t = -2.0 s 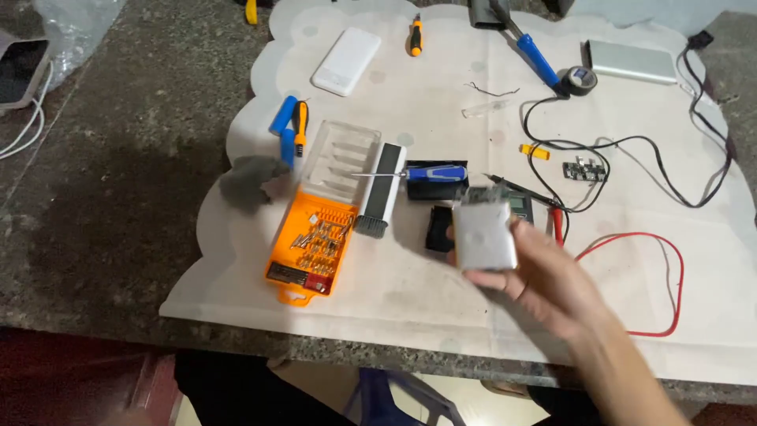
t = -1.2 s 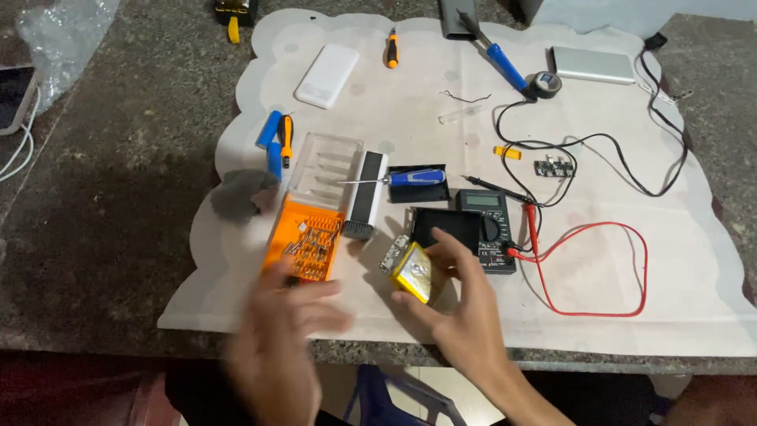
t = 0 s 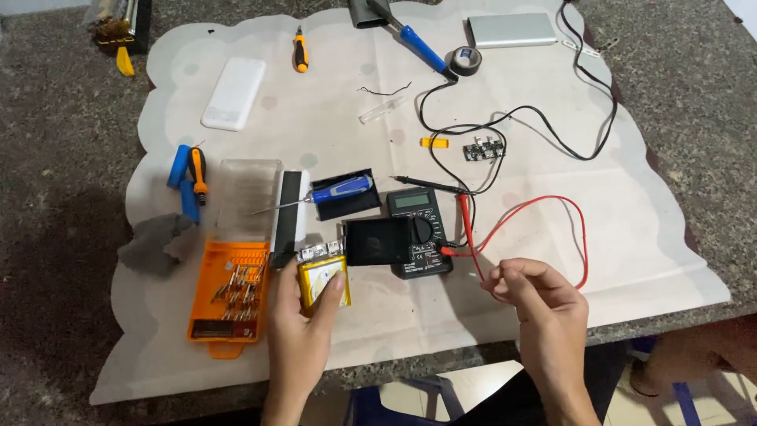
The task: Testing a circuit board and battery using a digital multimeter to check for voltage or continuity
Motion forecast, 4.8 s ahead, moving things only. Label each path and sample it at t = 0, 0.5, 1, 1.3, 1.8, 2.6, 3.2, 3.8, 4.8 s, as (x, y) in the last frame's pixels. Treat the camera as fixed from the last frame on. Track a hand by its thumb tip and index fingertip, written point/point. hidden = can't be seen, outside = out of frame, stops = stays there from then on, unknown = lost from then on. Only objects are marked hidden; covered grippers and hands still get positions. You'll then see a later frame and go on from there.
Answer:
silver and yellow battery with circuit board: (323, 278) (326, 277) (316, 280) (311, 283) (310, 280) (317, 279) (318, 277) (322, 271) (360, 244)
empty black plastic case half: (377, 241) (377, 241) (377, 241) (377, 241) (388, 234) (448, 210) (395, 141) (401, 143) (401, 143)
left hand: (337, 281)/(323, 260) (338, 282)/(320, 260) (334, 277)/(313, 252) (341, 282)/(309, 245) (345, 283)/(319, 253) (347, 282)/(321, 255) (348, 282)/(318, 252) (349, 277)/(326, 249) (366, 256)/(351, 222)
right hand: (507, 271)/(501, 274) (516, 256)/(503, 265) (446, 235)/(447, 238) (400, 225)/(396, 224) (384, 266)/(384, 211) (446, 205)/(438, 205) (409, 133)/(410, 124) (399, 249)/(432, 187) (461, 225)/(455, 218)

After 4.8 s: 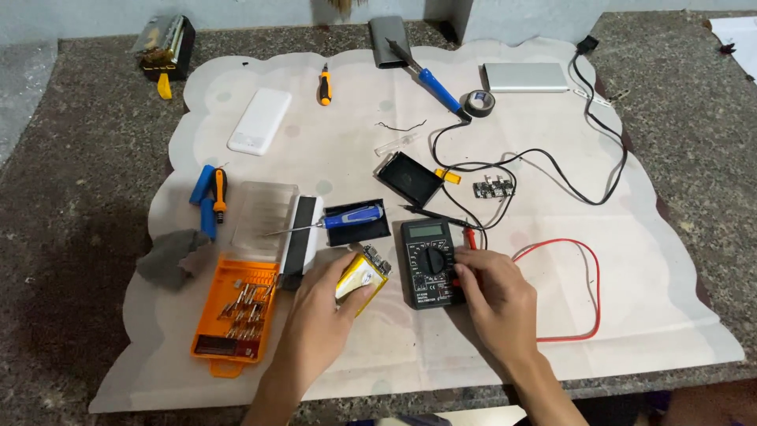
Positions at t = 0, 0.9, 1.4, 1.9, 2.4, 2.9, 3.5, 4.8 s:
black test probe: (439, 217) (439, 217) (439, 217) (439, 217) (439, 217) hidden hidden (470, 169)
red test probe: (471, 238) hidden hidden hidden hidden hidden hidden (528, 243)
left hand: (367, 289)/(355, 253) (444, 270)/(438, 243) (429, 244)/(424, 251) (441, 262)/(425, 259) (437, 275)/(427, 259) (449, 261)/(432, 259) (441, 265)/(436, 262) (403, 240)/(396, 227)
right hand: (463, 267)/(457, 259) (455, 322)/(437, 213) (456, 324)/(438, 212) (454, 321)/(437, 209) (450, 319)/(438, 205) (453, 327)/(451, 201) (450, 325)/(450, 194) (498, 214)/(495, 200)

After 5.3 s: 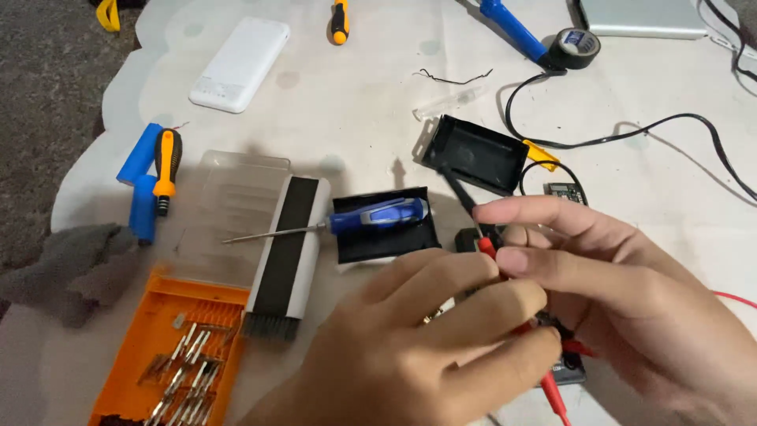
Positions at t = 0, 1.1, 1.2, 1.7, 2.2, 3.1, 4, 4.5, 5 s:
silver and yellow battery with circuit board: (435, 314) (435, 314) (435, 314) (435, 314) (389, 321) (429, 317) (421, 407) (403, 343) (409, 353)
black test probe: (466, 199) (427, 182) (447, 198) (488, 270) (510, 250) (545, 226) (530, 240) (528, 243) (520, 253)
red test probe: (520, 319) (446, 224) (467, 243) (477, 294) (522, 278) (564, 248) (551, 262) (551, 276) (548, 302)
left hand: (540, 337)/(526, 346) (419, 220)/(421, 228) (422, 240)/(440, 234) (445, 300)/(468, 296) (421, 397)/(377, 281) (375, 335)/(444, 295) outside/(429, 372) (393, 383)/(431, 306) (410, 400)/(436, 310)
right hand: (509, 257)/(477, 207) (675, 228)/(600, 237) (559, 258)/(505, 267) (509, 253)/(457, 235) (534, 202)/(494, 239) (629, 175)/(563, 189) (592, 182)/(545, 209) (587, 184)/(537, 215) (567, 193)/(525, 250)

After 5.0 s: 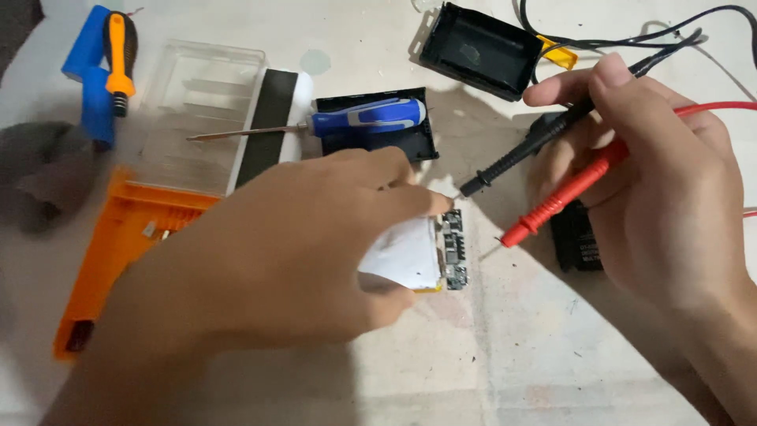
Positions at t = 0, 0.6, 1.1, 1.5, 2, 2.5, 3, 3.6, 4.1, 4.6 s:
black digital multimeter: (575, 213) (575, 213) (575, 213) (575, 213) (575, 213) (575, 213) (583, 196) (531, 186) stops
black test probe: (538, 138) (538, 139) (528, 162) (398, 120) (387, 111) (376, 108) (371, 99) (385, 116) (377, 138) (379, 146)
red test probe: (564, 194) (572, 198) (527, 225) (553, 186) (673, 128) (687, 38) (672, 143) (652, 74) (590, 231) (580, 260)
left hand: (409, 297)/(438, 213) (455, 302)/(459, 173) (512, 209)/(519, 169) (429, 143)/(421, 130) (418, 133)/(401, 118) (407, 126)/(396, 118) (403, 115)/(389, 112) (414, 127)/(407, 127) (412, 151)/(383, 128) (411, 145)/(396, 127)
right hand: (604, 59)/(544, 137) (610, 56)/(529, 100) (570, 91)/(508, 160) (619, 32)/(526, 161) outside/(656, 120) outside/(660, 48) (535, 223)/(581, 128) (590, 144)/(590, 122) (603, 235)/(579, 228) (582, 264)/(612, 255)

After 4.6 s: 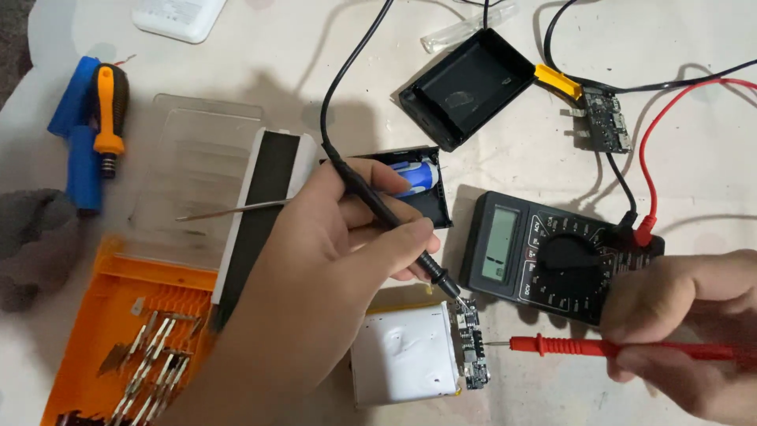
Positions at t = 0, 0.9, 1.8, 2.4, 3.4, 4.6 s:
black test probe: (389, 220) (398, 224) (392, 236) stops
red test probe: (615, 349) (613, 332) (606, 337) (603, 337) (606, 339) (642, 310)
left hand: (426, 224)/(409, 197) (437, 240)/(407, 226) (439, 249)/(407, 243) stops
right hand: (618, 354)/(654, 350) (616, 340)/(641, 340) (609, 350)/(625, 341) (599, 355)/(615, 344) (596, 353)/(614, 349) (628, 310)/(643, 306)

